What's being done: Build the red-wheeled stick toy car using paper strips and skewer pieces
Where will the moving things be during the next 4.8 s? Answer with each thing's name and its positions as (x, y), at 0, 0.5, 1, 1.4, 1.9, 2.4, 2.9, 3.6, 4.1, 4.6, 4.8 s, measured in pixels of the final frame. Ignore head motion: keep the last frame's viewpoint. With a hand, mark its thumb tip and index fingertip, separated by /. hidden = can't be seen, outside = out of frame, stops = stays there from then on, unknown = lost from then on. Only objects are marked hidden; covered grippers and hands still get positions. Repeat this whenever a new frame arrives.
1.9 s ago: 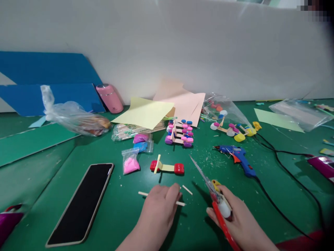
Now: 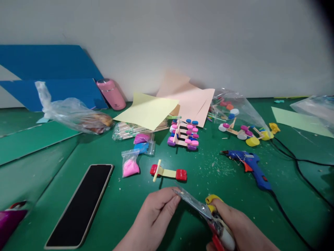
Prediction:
red and yellow handled scissors: (214, 220) (216, 233) (233, 193) (228, 187) (227, 184) (222, 183) stops
long wooden skewer: (160, 207) (148, 210) (136, 212) (128, 201) stops
short skewer piece: hidden hidden (179, 201) (179, 201) (181, 193) (189, 200) (182, 209) (179, 204) stops
left hand: (181, 198)/(190, 209) (181, 207)/(184, 225) (160, 209)/(169, 201) (155, 199)/(158, 190) (173, 197)/(177, 202) (191, 203)/(189, 211) (187, 206)/(185, 213) (182, 198)/(182, 206) (181, 196)/(179, 201) (178, 198)/(177, 206) (179, 200)/(176, 205)
right hand: (211, 239)/(213, 224) (205, 246)/(210, 233) (233, 200)/(235, 190) (229, 195)/(233, 181) (229, 193)/(234, 178) (191, 204)/(184, 198) (188, 193)/(186, 203) (196, 186)/(195, 192) (194, 208)/(191, 191) (177, 218)/(176, 191) (178, 217)/(177, 191)

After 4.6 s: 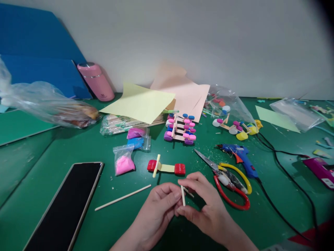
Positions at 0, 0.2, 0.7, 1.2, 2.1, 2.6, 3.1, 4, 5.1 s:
blue hot glue gun: (240, 154) (240, 154) (240, 154) (240, 154) (246, 149) (228, 172) (232, 188) (232, 190) (232, 192)
short skewer piece: (183, 195) (184, 195) (182, 195) (181, 195) (179, 191) stops
left hand: (182, 192)/(181, 200) (183, 193)/(180, 199) (183, 193)/(179, 200) (181, 192)/(179, 197) (179, 188)/(177, 195) stops
right hand: (181, 211)/(179, 185) (182, 211)/(180, 185) (180, 210)/(177, 185) (180, 215)/(178, 180) (246, 160)/(248, 163) (232, 194)/(236, 198) (235, 212)/(226, 196) (234, 213)/(224, 193) (237, 217)/(226, 196)

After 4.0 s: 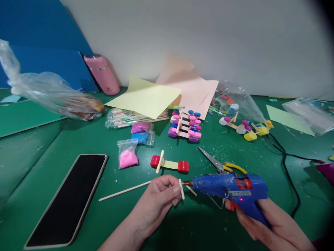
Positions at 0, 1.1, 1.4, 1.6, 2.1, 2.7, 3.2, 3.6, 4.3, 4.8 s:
blue hot glue gun: (239, 192) (239, 194) (240, 194) (241, 196) (242, 198) (244, 202) (243, 191) (247, 153) (241, 156) (241, 156)
short skewer piece: (192, 190) (192, 190) (192, 190) (192, 190) (192, 190) (192, 190) (192, 190) (192, 190) (191, 189) (193, 182)
right hand: (239, 215)/(229, 194) (242, 219)/(231, 197) (243, 219)/(236, 194) (245, 220)/(238, 198) (245, 223)/(234, 201) (252, 203)/(237, 209) (242, 213)/(241, 213) (247, 165)/(247, 159) (197, 192)/(192, 191) (198, 185)/(197, 188)

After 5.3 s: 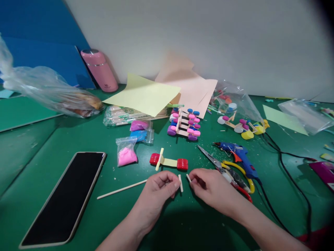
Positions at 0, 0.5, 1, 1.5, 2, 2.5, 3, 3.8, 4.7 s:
short skewer piece: (189, 180) (185, 183) (183, 185) stops
right hand: (193, 183)/(190, 185) (184, 187)/(183, 188) (184, 188)/(182, 190) (184, 187)/(181, 192) (183, 187)/(181, 191) (183, 189)/(177, 187) (183, 205)/(178, 175) (182, 201)/(177, 179) (183, 201)/(178, 178)

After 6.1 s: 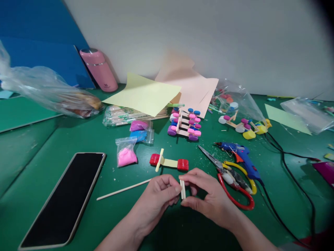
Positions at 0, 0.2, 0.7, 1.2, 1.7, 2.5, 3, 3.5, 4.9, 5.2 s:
short skewer piece: (182, 190) (182, 189) (183, 186) (181, 185) (180, 186) (180, 189) (179, 189) (179, 190) (181, 189) (174, 180)
short skewer piece: (184, 190) (184, 189) (186, 186) (183, 185) (182, 186) (182, 189) (182, 190) (181, 191) (183, 188) (176, 179)
left hand: (183, 186)/(178, 194) (183, 186)/(178, 194) (181, 181)/(180, 190) (182, 183)/(178, 192) (182, 184)/(177, 193) (181, 181)/(179, 189) (182, 182)/(180, 190) (182, 182)/(179, 191) (179, 190)/(186, 185) (177, 182)/(180, 180)
right hand: (183, 203)/(177, 181) (183, 204)/(178, 181) (183, 200)/(181, 177) (180, 199)/(177, 176) (180, 200)/(176, 178) (180, 204)/(175, 178) (179, 205)/(174, 182) (179, 204)/(173, 183) (191, 179)/(189, 166) (184, 172)/(183, 162)

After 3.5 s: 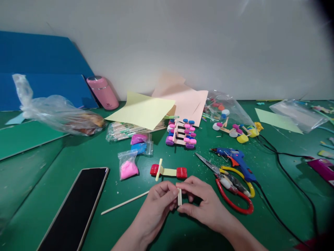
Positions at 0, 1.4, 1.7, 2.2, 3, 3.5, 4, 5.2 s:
blue hot glue gun: (236, 158) (236, 158) (236, 158) (236, 158) (236, 158) (236, 158) (235, 158) (209, 167)
short skewer piece: (178, 197) (181, 196) (174, 188) (172, 186) (172, 187) (166, 184) (168, 187) hidden
short skewer piece: (181, 197) (183, 195) (176, 187) (174, 185) (174, 186) (168, 183) (170, 186) hidden
left hand: (180, 189)/(179, 198) (179, 198)/(185, 192) (176, 189)/(180, 187) (175, 188)/(178, 185) (174, 189)/(178, 187) (169, 187)/(171, 185) (170, 188)/(172, 184) (189, 205)/(192, 202)
right hand: (179, 211)/(173, 190) (189, 186)/(187, 173) (183, 179)/(181, 171) (179, 186)/(188, 184) (177, 194)/(184, 195) (177, 201)/(187, 197) (241, 166)/(247, 161) (213, 183)/(207, 175)

